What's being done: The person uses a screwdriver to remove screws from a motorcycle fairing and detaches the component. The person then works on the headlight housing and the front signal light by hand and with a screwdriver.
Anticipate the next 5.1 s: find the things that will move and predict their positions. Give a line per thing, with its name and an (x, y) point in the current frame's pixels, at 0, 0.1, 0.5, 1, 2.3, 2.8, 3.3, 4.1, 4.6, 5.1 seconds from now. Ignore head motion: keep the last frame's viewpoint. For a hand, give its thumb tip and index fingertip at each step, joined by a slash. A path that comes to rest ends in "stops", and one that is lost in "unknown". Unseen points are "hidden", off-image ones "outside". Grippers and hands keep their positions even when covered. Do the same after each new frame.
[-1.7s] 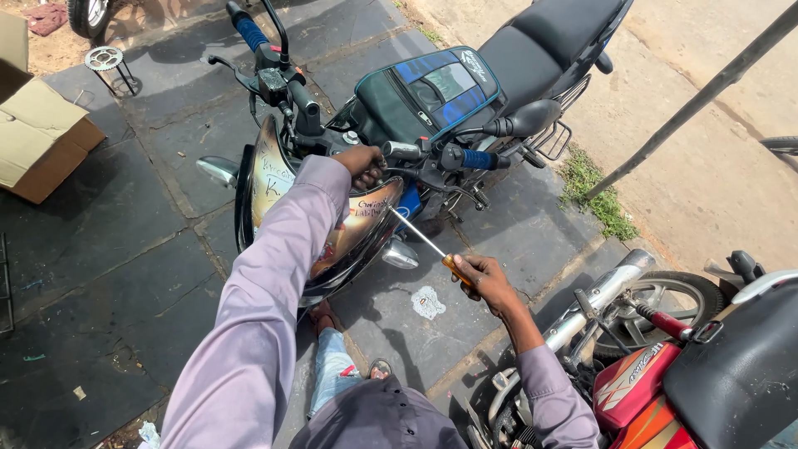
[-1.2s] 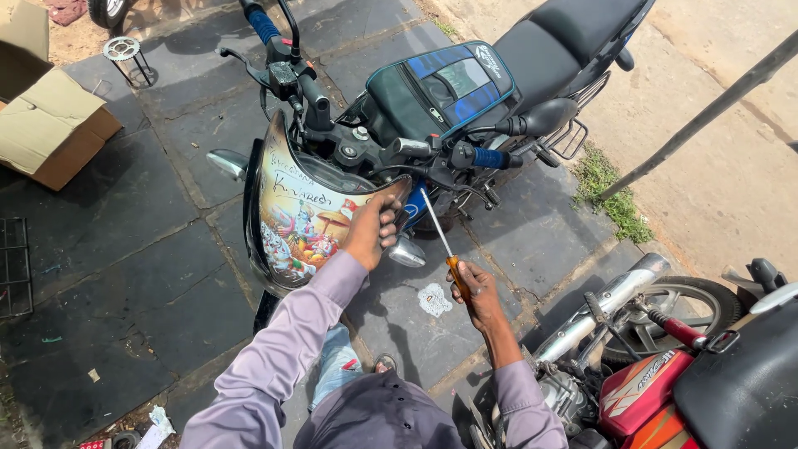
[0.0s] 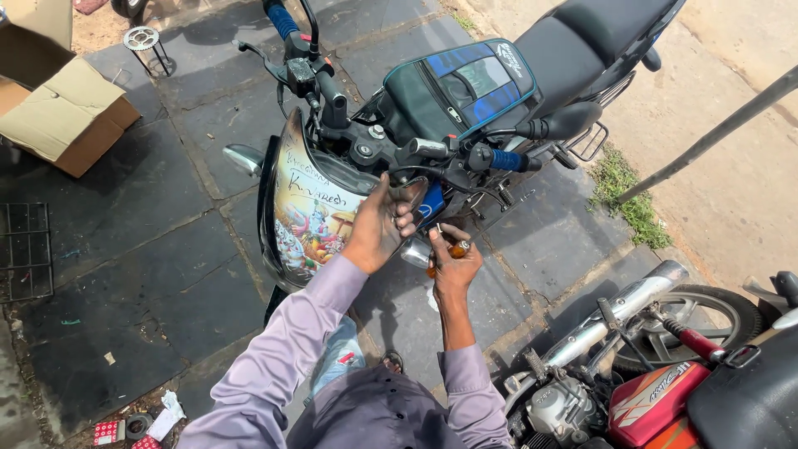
orange-handled screwdriver: (463, 247) (484, 246) (472, 270) (374, 193) (127, 434) (126, 367) (123, 295) (148, 305) (152, 319) (195, 303)
dark motorcycle visor with colourful picture: (319, 210) (319, 210) (319, 210) (298, 237) (100, 382) (54, 338) (82, 371) (70, 351) (79, 361) (122, 343)
bunch of small metal screws: hidden (407, 252) (405, 286) hidden hidden hidden hidden hidden hidden hidden
left hand: (382, 173)/(407, 195) (380, 213)/(417, 222) (374, 253)/(414, 248) (347, 302)/(355, 309) (92, 427)/(133, 418) (26, 429)/(59, 420) (131, 363)/(133, 367) (103, 347)/(103, 352) (74, 379)/(78, 374) (166, 321)/(170, 325)
right hand: (434, 233)/(442, 228) (434, 249)/(445, 241) (422, 284)/(433, 271) (362, 223)/(369, 197) (140, 407)/(116, 401) (113, 345)/(106, 345) (126, 305)/(126, 302) (144, 322)/(148, 321) (147, 333)/(150, 334) (187, 310)/(193, 311)

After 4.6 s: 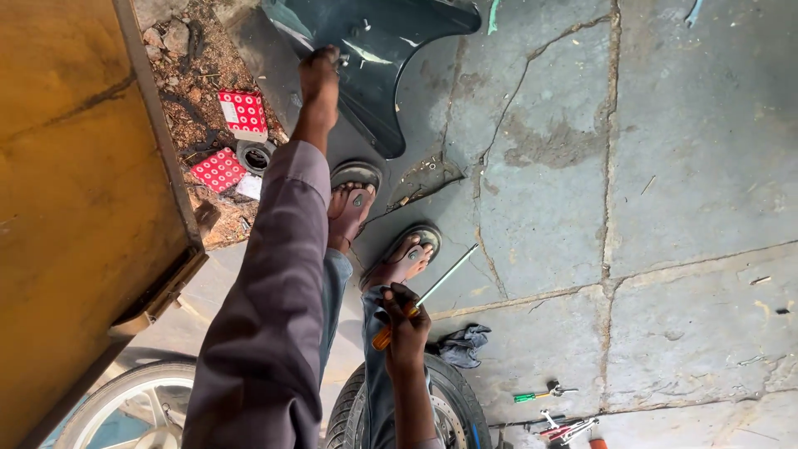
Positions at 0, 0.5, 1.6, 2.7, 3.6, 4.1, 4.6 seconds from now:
orange-handled screwdriver: (421, 301) (435, 416) outside outside outside outside outside
dark motorcycle visor with colourful picture: (372, 52) (393, 145) stops
left hand: (332, 55)/(342, 57) (414, 317)/(406, 310) outside outside outside outside outside
right hand: (391, 298)/(393, 289) (422, 410)/(420, 399) outside outside outside outside outside

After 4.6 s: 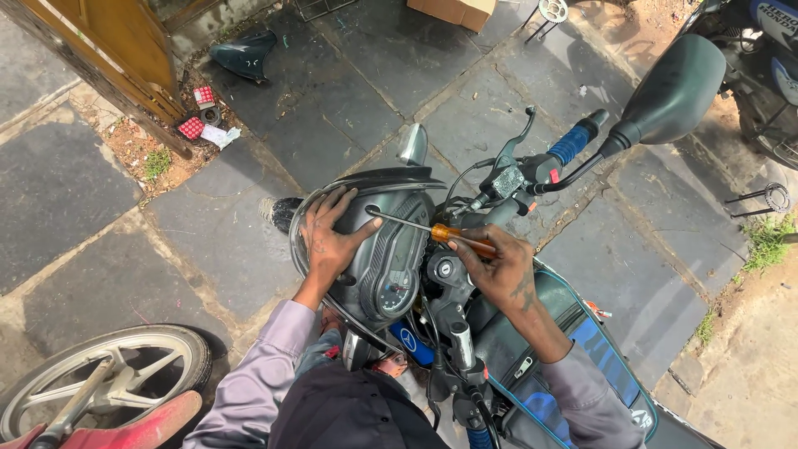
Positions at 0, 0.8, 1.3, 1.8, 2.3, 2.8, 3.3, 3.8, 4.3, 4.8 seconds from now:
orange-handled screwdriver: (431, 231) (427, 211) (420, 219) (421, 215) (421, 208) (426, 204) (425, 206) (419, 214) stops
left hand: (381, 226)/(355, 191) (385, 232)/(360, 182) (382, 231)/(367, 174) (379, 230)/(365, 177) (409, 215)/(421, 199) (411, 209)/(425, 192) (369, 239)/(366, 152) (367, 245)/(368, 170) stops
right hand: (453, 244)/(465, 235) (449, 220)/(452, 203) (430, 226)/(440, 213) (425, 211)/(444, 211) (434, 222)/(428, 189) (451, 212)/(459, 195) (450, 222)/(451, 195) (448, 230)/(446, 202) (434, 228)/(441, 208) (434, 233)/(434, 205)

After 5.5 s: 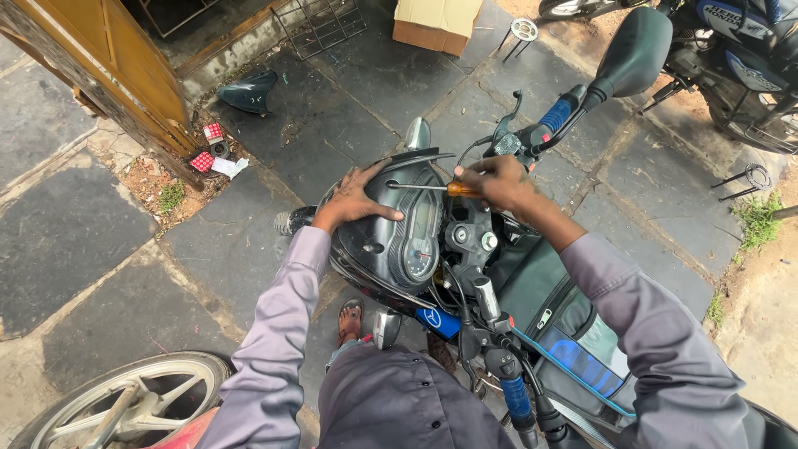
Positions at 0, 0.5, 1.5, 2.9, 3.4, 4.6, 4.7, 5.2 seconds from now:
left hand: (397, 225)/(387, 163) (410, 215)/(399, 158) (415, 200)/(405, 152) (403, 201)/(386, 172) (403, 202)/(386, 173) stops
right hand: (456, 177)/(466, 180) (455, 197)/(458, 183) (451, 184)/(458, 187) (457, 193)/(460, 174) (462, 191)/(461, 174) (456, 189)/(462, 184) (464, 196)/(459, 178) (460, 197)/(457, 180)

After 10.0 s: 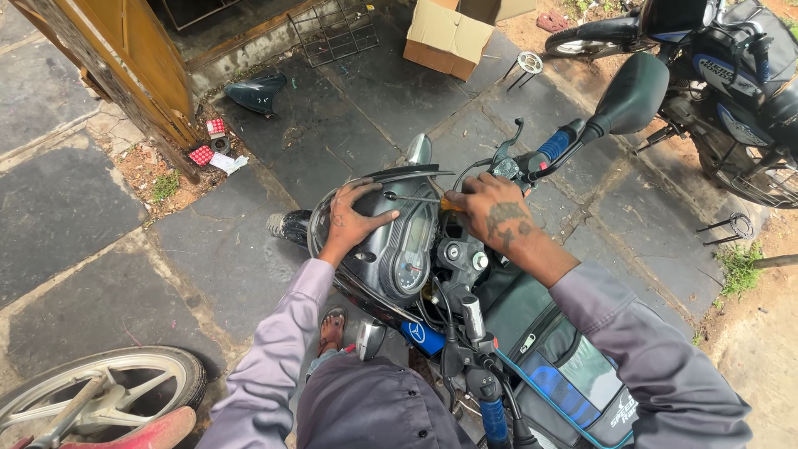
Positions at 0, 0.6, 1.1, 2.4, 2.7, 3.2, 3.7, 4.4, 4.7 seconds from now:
orange-handled screwdriver: (441, 202) (440, 204) (441, 205) (439, 199) (441, 203) (443, 204) (444, 212) (412, 280) (409, 283)
left hand: (396, 217)/(381, 188) (395, 217)/(380, 188) (395, 215)/(380, 185) (396, 216)/(380, 186) (395, 216)/(379, 186) (397, 216)/(381, 188) (395, 220)/(379, 191) (354, 290)/(359, 222) (355, 288)/(359, 223)
right hand: (454, 219)/(452, 192) (448, 206)/(455, 194) (447, 203)/(455, 196) (453, 212)/(452, 191) (451, 214)/(454, 194) (453, 208)/(459, 193) (460, 223)/(453, 206) (426, 300)/(423, 278) (418, 300)/(419, 281)

